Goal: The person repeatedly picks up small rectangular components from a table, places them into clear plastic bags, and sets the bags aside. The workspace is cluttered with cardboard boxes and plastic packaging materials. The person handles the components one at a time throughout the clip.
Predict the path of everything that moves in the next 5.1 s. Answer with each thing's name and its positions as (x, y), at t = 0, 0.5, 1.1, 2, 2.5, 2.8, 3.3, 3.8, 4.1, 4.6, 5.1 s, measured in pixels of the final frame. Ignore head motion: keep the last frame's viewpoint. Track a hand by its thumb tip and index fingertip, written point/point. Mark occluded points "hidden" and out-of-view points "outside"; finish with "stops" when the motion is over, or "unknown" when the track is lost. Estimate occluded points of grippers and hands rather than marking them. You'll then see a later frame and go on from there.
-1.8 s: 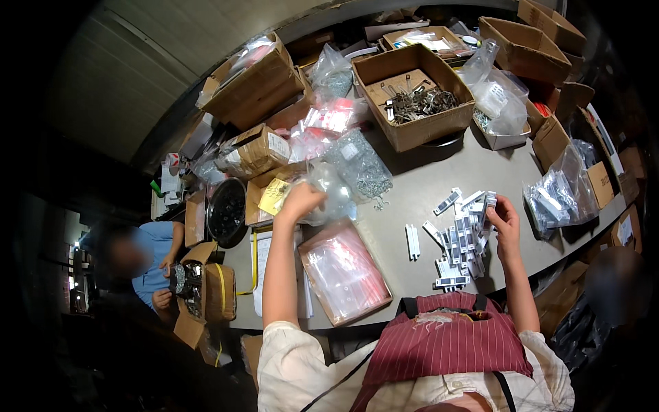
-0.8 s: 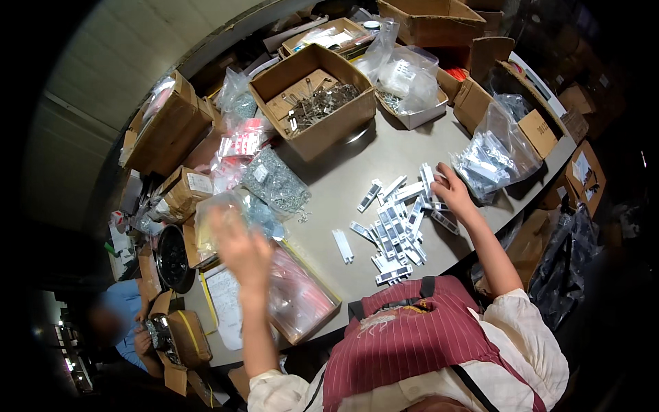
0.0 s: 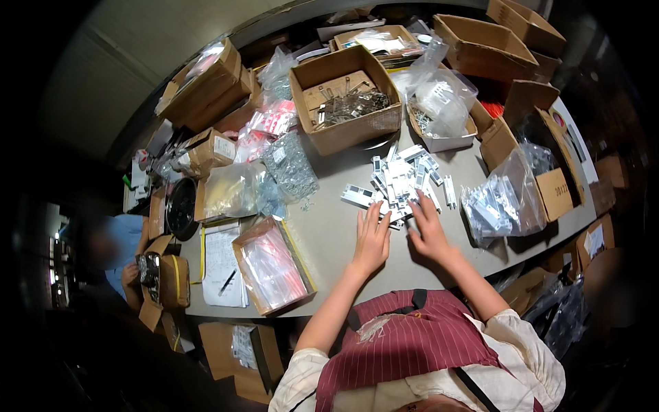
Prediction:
small clear zip bag: hidden hidden hidden (322, 274) (363, 275) (348, 271) (324, 260) (334, 265) stops
left hand: (385, 232)/(388, 213) (331, 303)/(314, 293) (279, 281)/(277, 282) (313, 270)/(312, 259) (350, 264)/(346, 261) (348, 262)/(339, 258) (327, 259)/(323, 251) (338, 266)/(332, 256) (339, 269)/(335, 258) (338, 269)/(336, 261) (338, 266)/(339, 261)
right hand: (413, 229)/(410, 202) (374, 252)/(368, 231) (372, 243)/(364, 231) (329, 268)/(326, 264) (369, 268)/(367, 267) (370, 258)/(361, 244) (330, 265)/(312, 257) (300, 224)/(299, 217) (326, 220)/(322, 216) (352, 226)/(341, 212) (353, 228)/(349, 223)

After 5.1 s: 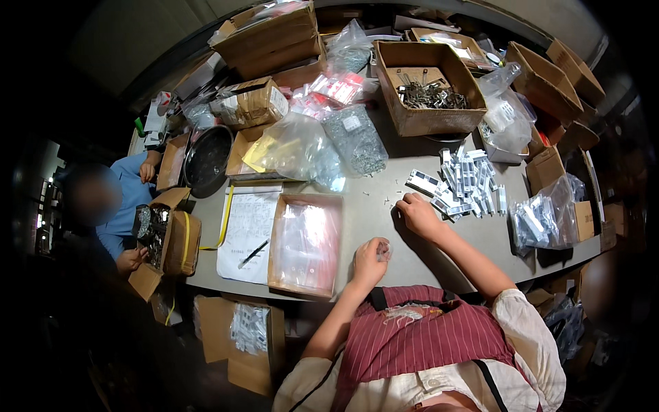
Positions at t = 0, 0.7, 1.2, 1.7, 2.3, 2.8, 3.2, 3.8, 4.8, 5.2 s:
small clear zip bag: (383, 252) (389, 244) (388, 245) (377, 245) (376, 248) (381, 244) (380, 237) (420, 256) (419, 265) (411, 259)
pair of white rectangular components: (423, 183) (423, 183) (423, 183) (423, 183) (423, 183) (419, 180) (423, 186) (433, 236) (433, 237) (410, 255)
left hand: (387, 252)/(387, 247) (396, 242)/(393, 233) (400, 248)/(394, 232) (387, 248)/(378, 230) (378, 250)/(376, 232) (389, 244)/(381, 237) (389, 238)/(381, 229) (434, 236)/(437, 231) (441, 255)/(441, 254) (413, 209)/(432, 229)
right hand: (406, 216)/(404, 210) (423, 231)/(423, 222) (407, 220)/(407, 213) (407, 229)/(410, 223) (391, 249)/(384, 242) (410, 198)/(412, 191) (424, 193)/(431, 189) (450, 236)/(444, 234) (441, 229)/(442, 215) (431, 237)/(425, 229)

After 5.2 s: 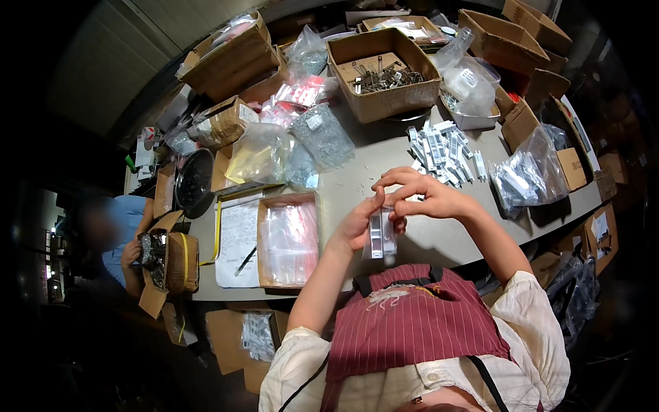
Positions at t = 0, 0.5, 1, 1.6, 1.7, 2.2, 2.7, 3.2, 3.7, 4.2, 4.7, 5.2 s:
small clear zip bag: (382, 236) (378, 208) (377, 216) (341, 238) (327, 233) (330, 238) (228, 289) hidden hidden hidden hidden hidden
small clear zip bag: hidden hidden hidden hidden hidden hidden hidden hidden (368, 232) (393, 249) (379, 248) (363, 228)
pair of white rectangular components: (382, 233) (378, 206) (377, 217) (339, 239) (325, 235) (328, 239) (228, 294) hidden hidden hidden hidden hidden
left hand: (374, 187)/(400, 203) (389, 216)/(390, 197) (360, 209)/(361, 206) (329, 226)/(327, 226) (314, 224)/(313, 222) (315, 222)/(315, 222) (212, 301)/(214, 299) (241, 306)/(236, 301) (343, 233)/(335, 221) (390, 234)/(386, 234) (380, 231)/(371, 229) (365, 232)/(358, 219)
right hand: (396, 209)/(390, 204) (392, 207)/(394, 198) (383, 215)/(385, 207) (356, 232)/(355, 225) (354, 230)/(351, 223) (353, 234)/(351, 223) (311, 242)/(309, 230) (309, 245)/(306, 244) (374, 215)/(375, 215) (400, 238)/(396, 226) (406, 233)/(393, 216) (377, 208)/(367, 195)

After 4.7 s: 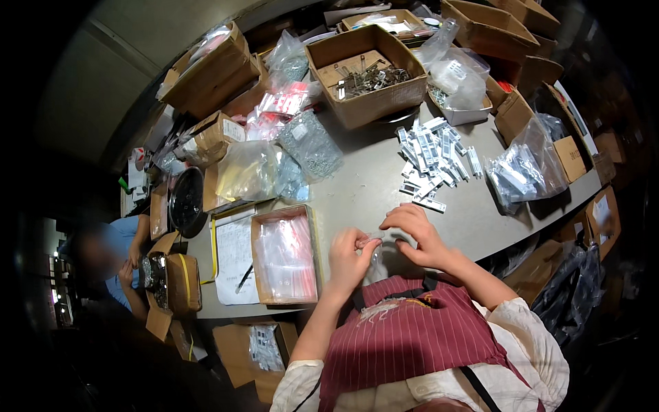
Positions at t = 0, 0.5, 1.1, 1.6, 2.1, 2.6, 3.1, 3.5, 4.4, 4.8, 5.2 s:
small clear zip bag: (375, 259) (358, 237) (361, 238) (369, 228) (357, 236) (368, 234) (364, 238) (359, 245) (385, 251) (380, 245) (382, 227)
white rectangular component: (430, 204) (430, 204) (430, 204) (430, 204) (430, 204) (430, 204) (430, 204) (430, 204) (392, 248) (380, 245) (381, 228)
white rectangular component: hidden hidden hidden hidden (428, 189) (428, 189) (428, 189) (415, 194) (392, 243) (380, 242) (382, 225)
left hand: (374, 242)/(365, 240) (361, 241)/(352, 229) (365, 238)/(360, 228) (375, 230)/(369, 219) (366, 236)/(361, 227) (377, 233)/(371, 222) (374, 240)/(370, 230) (370, 241)/(365, 233) (386, 247)/(383, 235) (394, 248)/(391, 236) (378, 230)/(380, 220)
right hand: (401, 242)/(386, 226) (371, 215)/(360, 203) (375, 215)/(369, 210) (371, 215)/(369, 208) (377, 222)/(379, 215) (373, 217)/(373, 218) (424, 218)/(425, 207) (412, 209)/(417, 198) (401, 256)/(395, 237) (389, 253)/(382, 240) (390, 226)/(389, 220)

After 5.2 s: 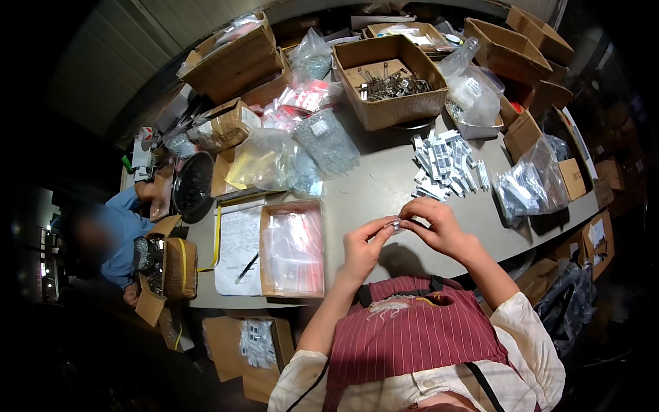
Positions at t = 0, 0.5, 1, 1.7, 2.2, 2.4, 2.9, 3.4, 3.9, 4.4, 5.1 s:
small clear zip bag: (396, 227) (382, 245) (299, 296) hidden hidden hidden hidden hidden hidden hidden hidden
small clear zip bag: hidden hidden hidden (307, 243) (371, 244) (397, 256) (401, 255) (373, 229) (358, 236) (323, 229) (378, 237)
white rectangular component: (396, 227) (381, 248) (291, 305) hidden hidden hidden hidden hidden hidden hidden hidden
white rectangular component: (396, 225) (382, 244) (301, 294) hidden hidden hidden hidden hidden hidden hidden hidden
left hand: (391, 229)/(394, 220) (373, 237)/(373, 236) (284, 299)/(285, 299) (290, 283)/(274, 269) (363, 240)/(374, 240) (381, 235)/(386, 231) (396, 233)/(387, 235) (368, 236)/(366, 221) (363, 235)/(358, 229) (334, 226)/(330, 219) (381, 240)/(378, 232)
right hand: (405, 226)/(405, 219) (387, 241)/(385, 230) (320, 282)/(314, 277) (307, 236)/(309, 239) (382, 247)/(374, 235) (403, 246)/(402, 247) (409, 245)/(405, 242) (399, 254)/(377, 242) (361, 192)/(350, 179) (370, 192)/(357, 183) (403, 210)/(398, 208)

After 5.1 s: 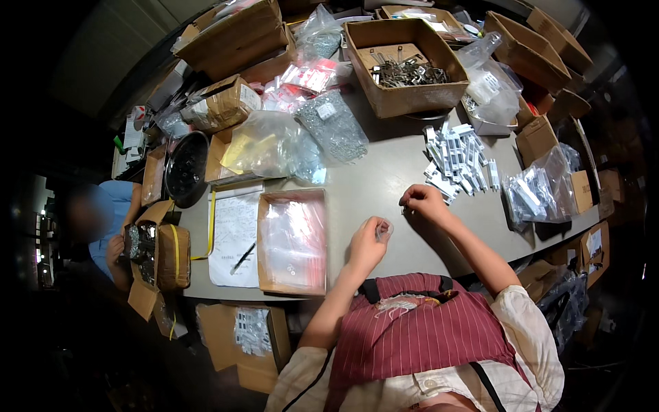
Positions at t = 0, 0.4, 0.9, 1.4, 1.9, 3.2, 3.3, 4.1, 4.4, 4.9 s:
small clear zip bag: (383, 232) (397, 226) (378, 233) (383, 230) (382, 232) (388, 234) (389, 234) (391, 239) (397, 249) (402, 248)
pair of white rectangular components: (441, 186) (441, 186) (441, 186) (441, 186) (441, 186) (421, 226) (413, 229) (415, 240) (409, 229) (412, 234)
left hand: (387, 236)/(383, 227) (402, 228)/(399, 221) (387, 233)/(383, 227) (391, 230)/(389, 223) (389, 233)/(385, 226) (400, 235)/(397, 229) (402, 233)/(400, 226) (404, 241)/(402, 233) (415, 254)/(415, 239) (419, 237)/(418, 223)
right hand: (410, 205)/(405, 202) (414, 203)/(414, 196) (406, 211)/(408, 206) (401, 213)/(401, 204) (415, 212)/(415, 200) (419, 232)/(418, 225) (415, 236)/(411, 227) (416, 236)/(411, 230) (411, 233)/(406, 219) (419, 222)/(410, 207)

